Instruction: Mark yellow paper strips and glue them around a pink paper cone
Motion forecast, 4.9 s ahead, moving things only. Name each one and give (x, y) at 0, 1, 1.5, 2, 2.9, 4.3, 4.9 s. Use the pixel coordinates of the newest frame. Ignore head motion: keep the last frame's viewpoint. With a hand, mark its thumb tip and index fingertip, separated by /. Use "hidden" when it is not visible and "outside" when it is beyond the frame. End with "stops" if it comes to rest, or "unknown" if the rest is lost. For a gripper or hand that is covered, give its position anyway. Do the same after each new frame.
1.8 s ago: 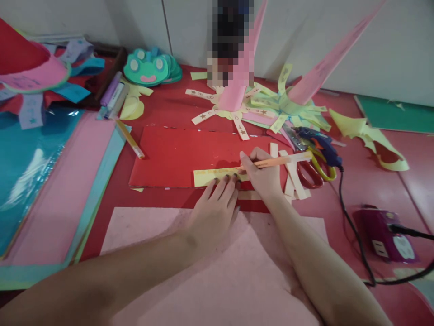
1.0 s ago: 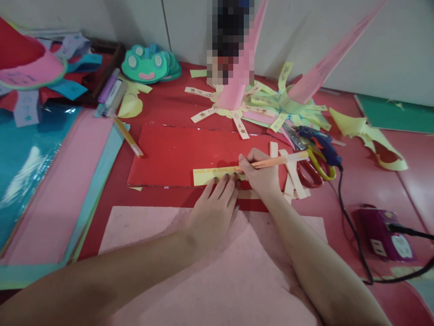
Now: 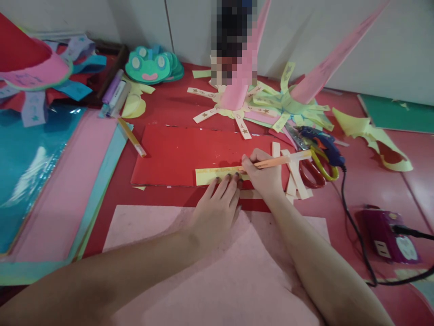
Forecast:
orange marker pen: (275, 162) (278, 161) (276, 161) (279, 159) (291, 161) (267, 171) (257, 180)
right hand: (243, 155)/(256, 170) (246, 155)/(255, 168) (245, 158)/(256, 170) (246, 156)/(257, 168) (273, 141)/(270, 140) (247, 167)/(243, 156) (246, 170)/(234, 162)

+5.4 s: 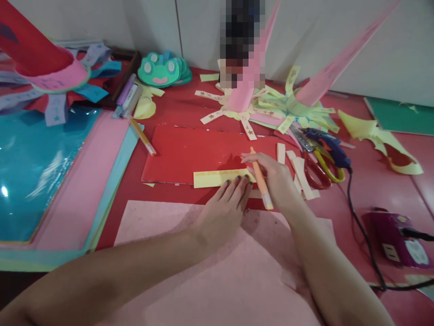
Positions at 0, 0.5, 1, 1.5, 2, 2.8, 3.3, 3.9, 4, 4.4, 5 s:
orange marker pen: (261, 178) (291, 174) (275, 170) (281, 164) stops
left hand: (241, 207)/(249, 185) (247, 208)/(248, 185) (253, 210)/(246, 187) stops
right hand: (252, 171)/(241, 162) (270, 151)/(252, 153) (251, 152)/(244, 159) (247, 155)/(258, 170) (245, 157)/(256, 171) (246, 159)/(257, 173) (247, 160)/(259, 173) stops

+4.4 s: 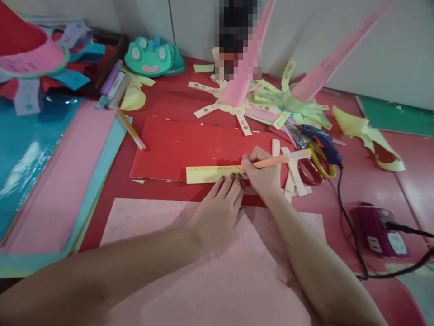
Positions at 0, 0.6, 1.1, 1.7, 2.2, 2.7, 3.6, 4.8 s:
orange marker pen: (275, 160) (274, 162) (279, 159) (279, 158) (279, 158) (279, 158) (282, 158) (289, 155)
right hand: (244, 156)/(256, 168) (244, 156)/(254, 169) (246, 152)/(256, 167) (247, 155)/(258, 167) (248, 154)/(259, 167) (247, 154)/(258, 167) (250, 153)/(259, 167) (256, 150)/(265, 163)

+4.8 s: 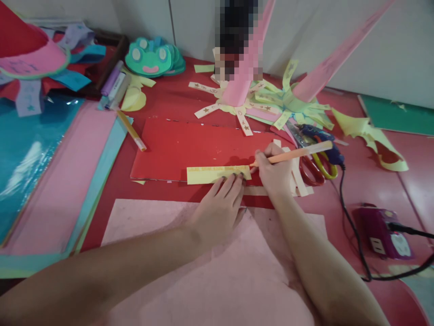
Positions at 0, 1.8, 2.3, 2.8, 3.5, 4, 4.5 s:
orange marker pen: (291, 155) (276, 172) (280, 170) (268, 171) (270, 172) (288, 171) (277, 168)
yellow paper strip: (218, 174) (218, 174) (218, 174) (218, 174) (224, 175) (248, 167) (250, 172)
right hand: (257, 150)/(267, 163) (256, 153)/(248, 149) (260, 154)/(253, 148) (249, 165)/(244, 154) (252, 165)/(245, 153) (276, 155)/(267, 151) (258, 150)/(246, 145)

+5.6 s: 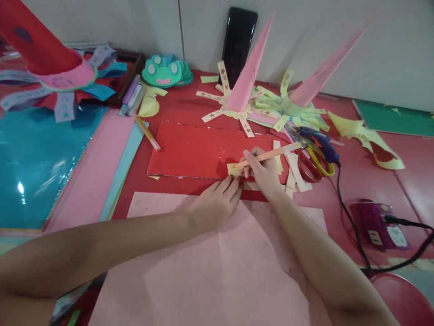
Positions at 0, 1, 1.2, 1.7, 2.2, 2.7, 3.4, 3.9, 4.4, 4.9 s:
orange marker pen: (267, 156) (269, 161) (265, 164) (264, 163) (263, 164) (264, 163) (266, 162) (265, 163) (268, 161) (269, 161)
left hand: (237, 201)/(241, 186) (231, 201)/(236, 185) stops
right hand: (245, 152)/(246, 163) (237, 155)/(245, 167) (234, 157)/(244, 168) (234, 158)/(243, 169) (235, 158)/(244, 169) (234, 160)/(244, 171) (237, 157)/(246, 168) stops

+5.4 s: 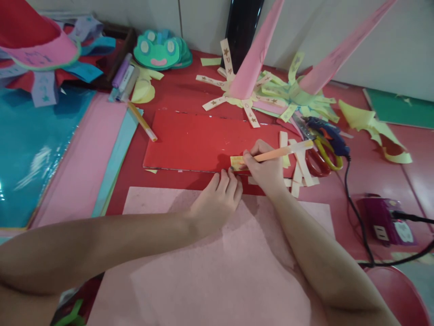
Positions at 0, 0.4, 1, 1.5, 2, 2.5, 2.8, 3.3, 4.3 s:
orange marker pen: (277, 153) (279, 153) (279, 151) (280, 151) (279, 151) (288, 153) (273, 157) (270, 161) (278, 154)
right hand: (245, 151)/(256, 161) (246, 149)/(256, 160) (246, 150)/(257, 160) (246, 150)/(257, 159) (247, 151)/(257, 161) (252, 141)/(261, 156) (238, 148)/(251, 162) (236, 155)/(247, 168) (242, 149)/(252, 161)

